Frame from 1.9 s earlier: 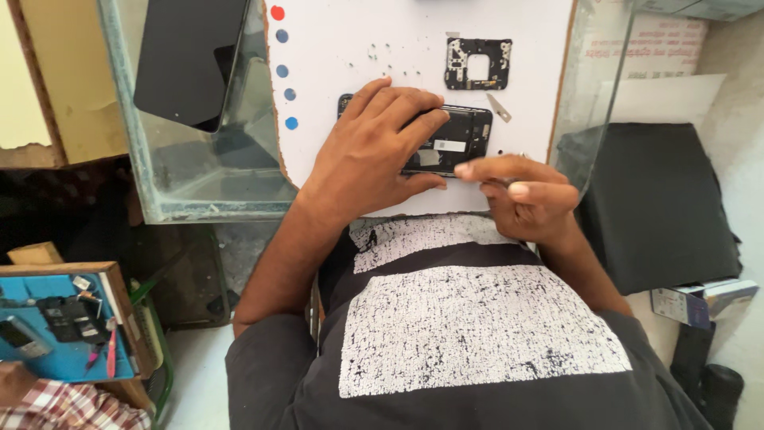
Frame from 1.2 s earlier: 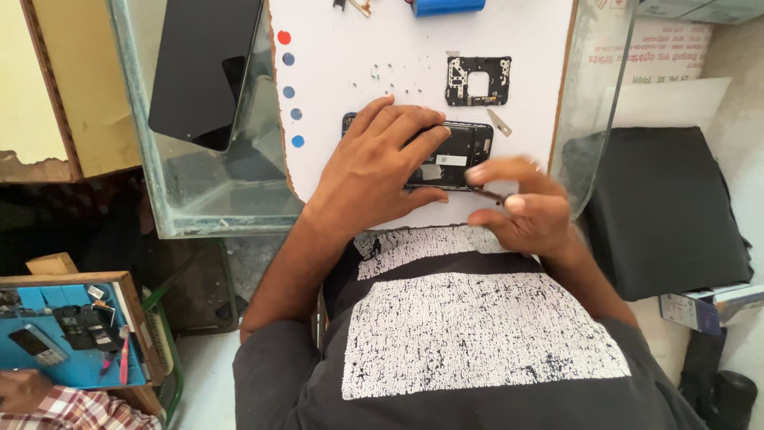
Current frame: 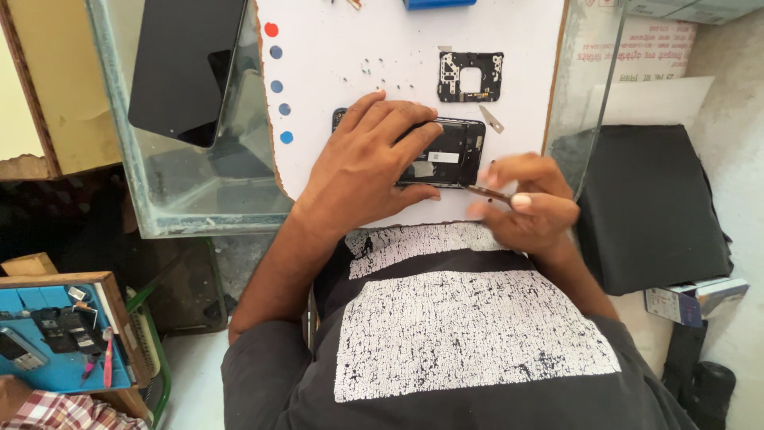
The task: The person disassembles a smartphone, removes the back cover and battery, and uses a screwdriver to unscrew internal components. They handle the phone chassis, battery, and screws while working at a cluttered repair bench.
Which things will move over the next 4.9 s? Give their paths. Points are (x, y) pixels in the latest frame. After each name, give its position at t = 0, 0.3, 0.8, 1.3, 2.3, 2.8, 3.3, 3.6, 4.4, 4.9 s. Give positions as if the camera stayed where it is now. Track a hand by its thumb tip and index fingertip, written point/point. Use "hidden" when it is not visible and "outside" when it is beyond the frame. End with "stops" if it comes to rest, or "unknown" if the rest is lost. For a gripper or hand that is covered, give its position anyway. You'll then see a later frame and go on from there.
opened smartphone chassis: (412, 149) (411, 150) (410, 150) (406, 148) (412, 149) (412, 149) (414, 145) (417, 145) (423, 157) (431, 168)
copper precision screwdriver: (491, 193) (494, 191) (493, 191) (517, 179) (507, 190) (503, 192) (507, 186) (500, 194) (500, 189) (511, 193)
left hand: (435, 197)/(435, 128) (433, 198)/(435, 129) (432, 198)/(436, 127) (447, 200)/(450, 145) (361, 93)/(364, 91) (376, 104)/(379, 92) (430, 186)/(430, 120) (427, 191)/(430, 122) (430, 195)/(432, 125) (438, 206)/(436, 134)
right hand: (470, 208)/(523, 190) (483, 196)/(530, 189) (474, 207)/(522, 192) (504, 187)/(562, 175) (493, 195)/(541, 187) (487, 196)/(532, 189) (490, 191)/(539, 183) (473, 209)/(519, 202) (483, 187)/(496, 196) (491, 195)/(531, 189)

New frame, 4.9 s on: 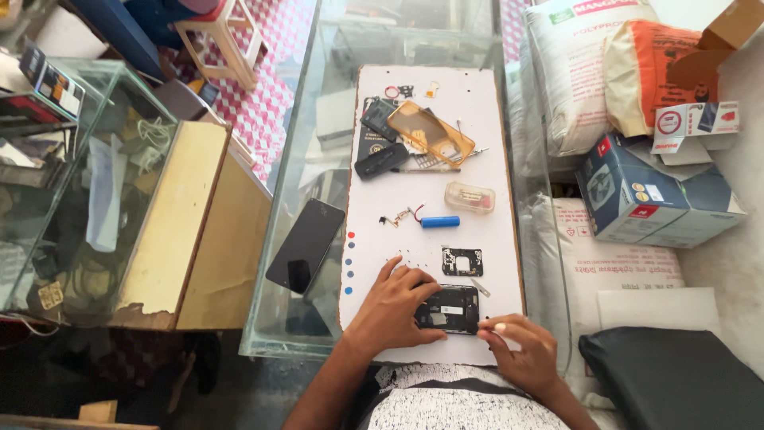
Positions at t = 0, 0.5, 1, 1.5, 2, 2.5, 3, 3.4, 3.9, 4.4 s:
opened smartphone chassis: (434, 308) (436, 308) (436, 307) (437, 307) (434, 307) (435, 306) (436, 307) (437, 308) (430, 306) (415, 306)
left hand: (442, 339)/(438, 290) (443, 337)/(440, 288) (444, 338)/(441, 288) (444, 337)/(439, 288) (441, 336)/(437, 288) (440, 336)/(439, 288) (443, 334)/(439, 286) (443, 335)/(440, 286) (447, 336)/(448, 291) (469, 330)/(469, 316)

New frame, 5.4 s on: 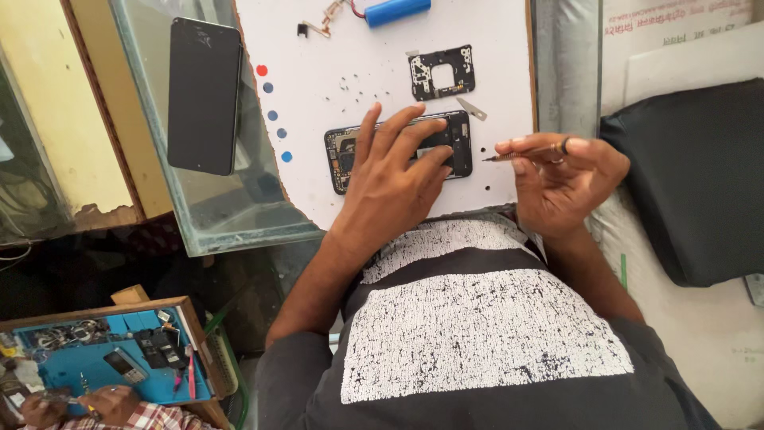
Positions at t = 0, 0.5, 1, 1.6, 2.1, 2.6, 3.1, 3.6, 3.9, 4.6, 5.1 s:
opened smartphone chassis: (398, 153) (398, 153) (398, 153) (398, 153) (398, 153) (398, 153) (398, 153) (398, 153) (393, 165) (320, 188) (290, 184)
copper precision screwdriver: (528, 152) (514, 139) (502, 149) (506, 151) (445, 89) (391, 36) (410, 37) stops
small metal blade: (472, 109) (472, 109) (472, 109) (472, 109) (472, 109) (472, 109) (472, 109) (463, 117) (473, 124) (486, 141) (495, 154)
left hand: (444, 171)/(446, 154) (457, 181)/(456, 160) (456, 173)/(453, 169) (345, 128)/(344, 128) (312, 86)/(303, 81) (304, 87)/(311, 72) (297, 76)/(298, 73) (363, 220)/(323, 148) (358, 210)/(322, 160) (282, 243)/(261, 155) (193, 202)/(236, 122)
right hand: (519, 160)/(570, 144) (506, 144)/(556, 118) (501, 147)/(547, 124) (505, 151)/(552, 131) (457, 96)/(455, 84) (410, 40)/(403, 36) (490, 99)/(489, 95) (463, 127)/(461, 113) (473, 124)/(473, 118) (475, 155)/(465, 149) (484, 159)/(475, 149)

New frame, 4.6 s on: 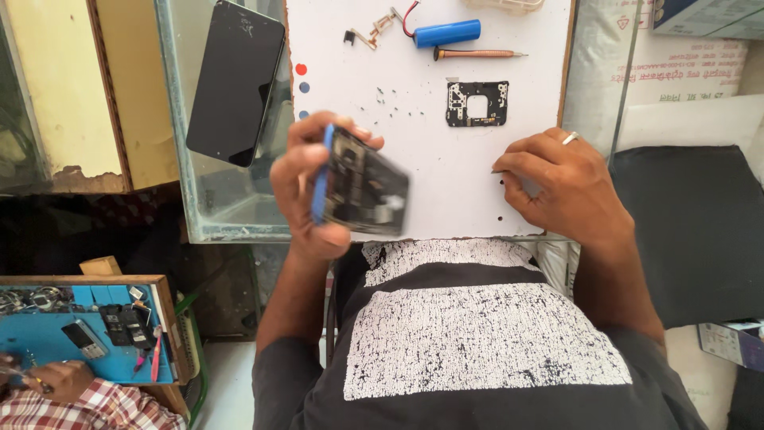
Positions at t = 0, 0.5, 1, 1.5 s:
opened smartphone chassis: (362, 185) (328, 177) (331, 166) (318, 150)
small metal blade: (515, 165) (525, 177) hidden hidden
left hand: (332, 236)/(319, 145) (239, 181)/(288, 106) (228, 147)/(310, 84) (232, 134)/(293, 71)
right hand: (509, 175)/(502, 168) (515, 180)/(509, 169) (522, 187)/(511, 176) (540, 194)/(536, 184)

